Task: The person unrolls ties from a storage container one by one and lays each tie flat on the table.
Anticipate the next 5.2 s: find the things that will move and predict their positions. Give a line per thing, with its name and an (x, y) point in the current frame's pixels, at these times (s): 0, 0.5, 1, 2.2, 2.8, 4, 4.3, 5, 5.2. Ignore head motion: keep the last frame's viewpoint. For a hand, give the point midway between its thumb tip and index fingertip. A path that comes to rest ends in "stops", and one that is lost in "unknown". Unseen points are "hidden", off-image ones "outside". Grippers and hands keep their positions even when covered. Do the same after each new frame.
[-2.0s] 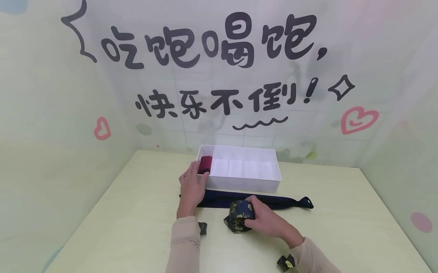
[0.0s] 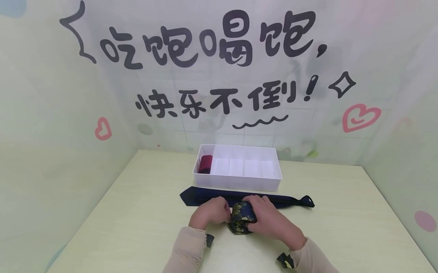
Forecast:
navy floral tie: (242, 217) (241, 223) (243, 221) (242, 222) (241, 223) (244, 224) (246, 223) (249, 225) (250, 225)
left hand: (221, 218) (220, 222) (217, 221) (209, 218) (207, 217) stops
right hand: (239, 212) (235, 217) (238, 215) (247, 218) (249, 218) (257, 220) (260, 218) (266, 219) (267, 220)

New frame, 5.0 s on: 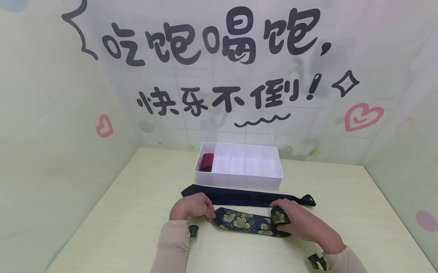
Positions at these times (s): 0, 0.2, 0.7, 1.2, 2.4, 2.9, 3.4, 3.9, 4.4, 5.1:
navy floral tie: (250, 223) (252, 223) (253, 223) (254, 223) (259, 224) (262, 223) (266, 222) stops
right hand: (267, 217) (268, 218) (273, 219) (271, 220) (282, 222) (289, 220) (297, 219) (305, 222) (310, 224) (307, 218)

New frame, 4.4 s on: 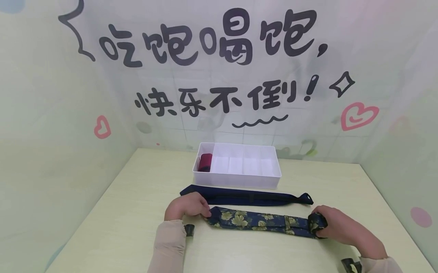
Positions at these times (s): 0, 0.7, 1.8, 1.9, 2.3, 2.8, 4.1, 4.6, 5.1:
navy floral tie: (266, 222) (264, 220) (208, 217) (206, 216) (207, 217) (207, 216) (211, 216) (212, 217) (216, 218)
left hand: (203, 214) (199, 211) (148, 208) (147, 208) (148, 206) (158, 203) (162, 208) stops
right hand: (307, 225) (304, 219) (248, 213) (247, 213) (246, 216) (244, 220) (251, 217) (261, 224) (267, 225)

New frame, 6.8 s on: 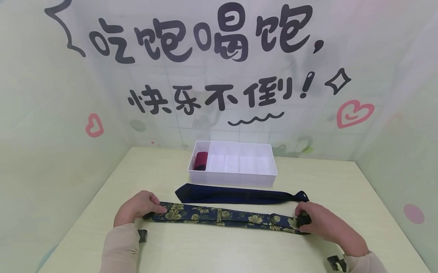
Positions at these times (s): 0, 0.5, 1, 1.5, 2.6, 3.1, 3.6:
navy floral tie: (225, 217) (229, 217) (233, 218) (236, 218) (243, 219) (247, 219) (249, 220)
right hand: (291, 223) (296, 223) (305, 222) (311, 225) (328, 228) (336, 227) (334, 228)

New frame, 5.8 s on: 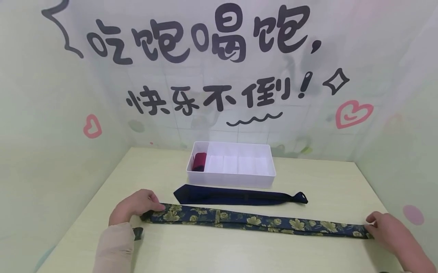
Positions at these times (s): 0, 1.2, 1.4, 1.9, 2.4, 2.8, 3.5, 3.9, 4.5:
left hand: (155, 204) (190, 160) (193, 161) stops
right hand: (359, 224) (264, 179) (253, 170) (228, 156) (210, 153) (197, 156) (193, 162) (194, 161) (193, 157)

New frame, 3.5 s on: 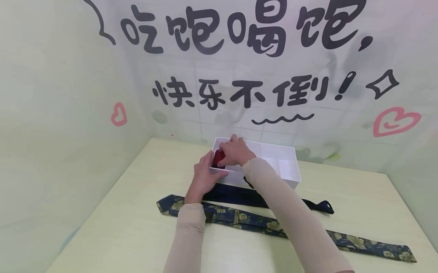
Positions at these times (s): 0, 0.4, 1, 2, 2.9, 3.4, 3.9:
rolled red tie: (218, 159) (217, 158) (218, 157) (242, 164) (254, 245) (251, 250) (255, 252)
left hand: (213, 161) (213, 161) (214, 160) (215, 161) (212, 161) (223, 160) (238, 217)
right hand: (214, 159) (215, 157) (215, 153) (236, 161) (251, 241) (247, 249) (250, 252)

